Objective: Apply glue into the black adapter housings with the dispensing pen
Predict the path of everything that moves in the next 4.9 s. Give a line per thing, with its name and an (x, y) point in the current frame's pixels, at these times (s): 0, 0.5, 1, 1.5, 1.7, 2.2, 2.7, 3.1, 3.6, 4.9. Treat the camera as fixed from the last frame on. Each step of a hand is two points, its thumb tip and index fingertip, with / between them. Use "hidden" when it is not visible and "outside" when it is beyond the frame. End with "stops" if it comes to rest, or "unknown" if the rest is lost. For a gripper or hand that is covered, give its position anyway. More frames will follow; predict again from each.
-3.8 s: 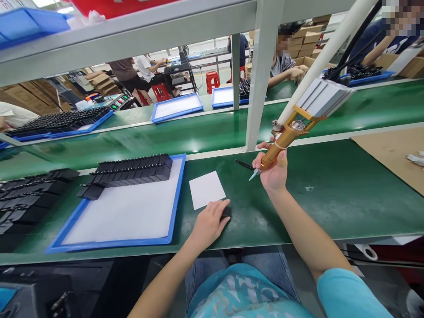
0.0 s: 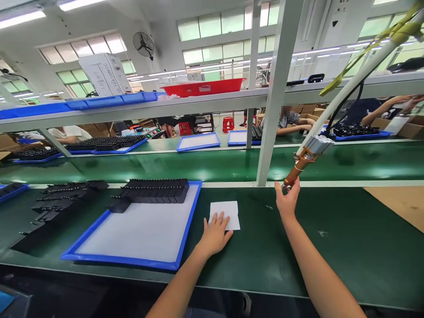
orange glue dispensing pen: (299, 166) (295, 165) (289, 165) (292, 165) (293, 163) (297, 161) (290, 153) stops
white paper square: (225, 216) (212, 192) (267, 231) (255, 219) (262, 223) (226, 198) (231, 198) (234, 199) stops
left hand: (232, 231)/(232, 220) (217, 195)/(211, 189) (268, 246)/(273, 227) (261, 237)/(261, 218) (266, 242)/(268, 221) (233, 203)/(230, 194) (237, 206)/(237, 198) (240, 209)/(240, 199) (238, 203)/(241, 199) (238, 208)/(240, 199)
right hand: (276, 183)/(296, 174) (274, 184)/(295, 174) (273, 185)/(294, 174) (276, 184)/(296, 174) (277, 185)/(297, 175) (279, 184)/(303, 175) (239, 206)/(237, 195) (240, 206)/(236, 200) stops

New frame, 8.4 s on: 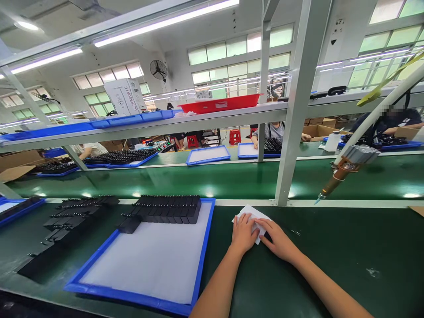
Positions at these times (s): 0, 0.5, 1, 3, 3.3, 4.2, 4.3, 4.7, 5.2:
white paper square: (251, 223) (250, 223) (251, 224) (251, 224) (250, 221) (245, 213) (244, 213) (241, 214) (238, 213)
right hand: (261, 235)/(255, 223) (261, 236)/(254, 227) (261, 236)/(254, 227) (260, 235)/(255, 228) (258, 230)/(256, 231) (251, 221)/(246, 216) (252, 221)/(246, 217) (251, 220)/(247, 211) (248, 221)/(246, 214)

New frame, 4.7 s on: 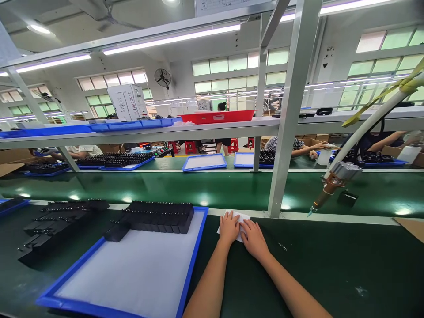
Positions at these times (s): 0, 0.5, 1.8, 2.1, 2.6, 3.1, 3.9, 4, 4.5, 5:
white paper square: (234, 225) (231, 224) (231, 225) (231, 226) (230, 226) (230, 226) (225, 226) stops
black adapter housing: (347, 199) (347, 199) (347, 199) (347, 199) (347, 199) (347, 199) (347, 199) (347, 199) (347, 199) (251, 194)
left hand: (238, 223)/(240, 215) (235, 222)/(234, 214) (236, 222)/(235, 215) (236, 222)/(235, 215) (236, 222)/(235, 215) (236, 222)/(235, 215) (230, 219)/(231, 212) stops

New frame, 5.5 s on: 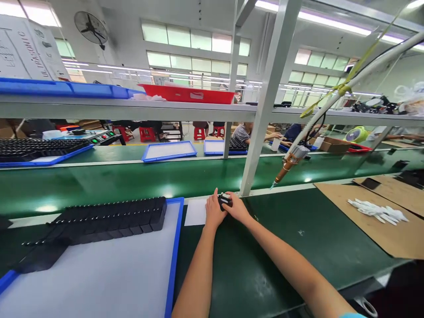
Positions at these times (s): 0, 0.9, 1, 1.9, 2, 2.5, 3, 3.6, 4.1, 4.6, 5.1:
orange glue dispensing pen: (286, 168) (285, 169) (282, 174) (298, 213) (298, 212) (298, 214) (293, 213) (289, 212) (282, 194) (287, 196) (288, 194)
black adapter housing: (225, 201) (287, 259) (289, 272) (274, 268) (277, 267) (282, 270) (276, 271) (271, 266) (257, 257) (263, 244) (259, 249)
left hand: (225, 208)/(216, 190) (242, 269)/(250, 242) (256, 293)/(252, 251) (249, 280)/(241, 269) (251, 279)/(243, 267) (250, 283)/(243, 269) (253, 278)/(245, 262) (249, 273)/(242, 254) (240, 263)/(237, 252) (237, 271)/(240, 248) (237, 265)/(237, 256)
right hand: (224, 205)/(224, 195) (281, 178)/(288, 169) (279, 181)/(283, 171) (286, 222)/(277, 215) (285, 222)/(277, 216) (284, 223)/(278, 219) (279, 224)/(272, 212) (286, 224)/(272, 209) (279, 199)/(272, 191) (287, 199)/(281, 192) (286, 198)/(280, 192)

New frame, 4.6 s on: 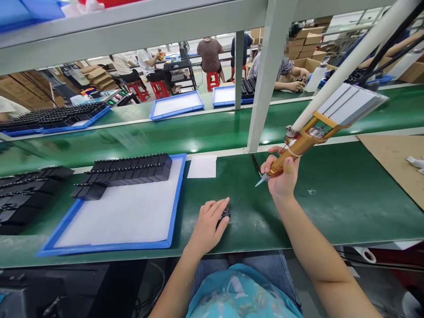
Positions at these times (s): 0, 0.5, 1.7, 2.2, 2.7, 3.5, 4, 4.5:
orange glue dispensing pen: (293, 153) (296, 150) (297, 150) (300, 139) (292, 146) (292, 145) (299, 131) (306, 122)
black adapter housing: (225, 212) (222, 215) (216, 222) (169, 204) (95, 190) (95, 194) (89, 197) (89, 197)
left hand: (225, 218)/(230, 201) (226, 213)/(228, 206) (209, 205)/(216, 195) (180, 199)/(172, 185) (109, 188)/(94, 181) (108, 196)/(102, 202) (180, 189)/(179, 184) (224, 173)/(222, 164)
right hand: (289, 157)/(286, 148) (288, 156)/(286, 148) (288, 154)/(291, 147) (273, 152)/(290, 142) (266, 157)/(287, 144) (267, 155)/(287, 143) (272, 150)/(294, 137) (257, 159)/(277, 143)

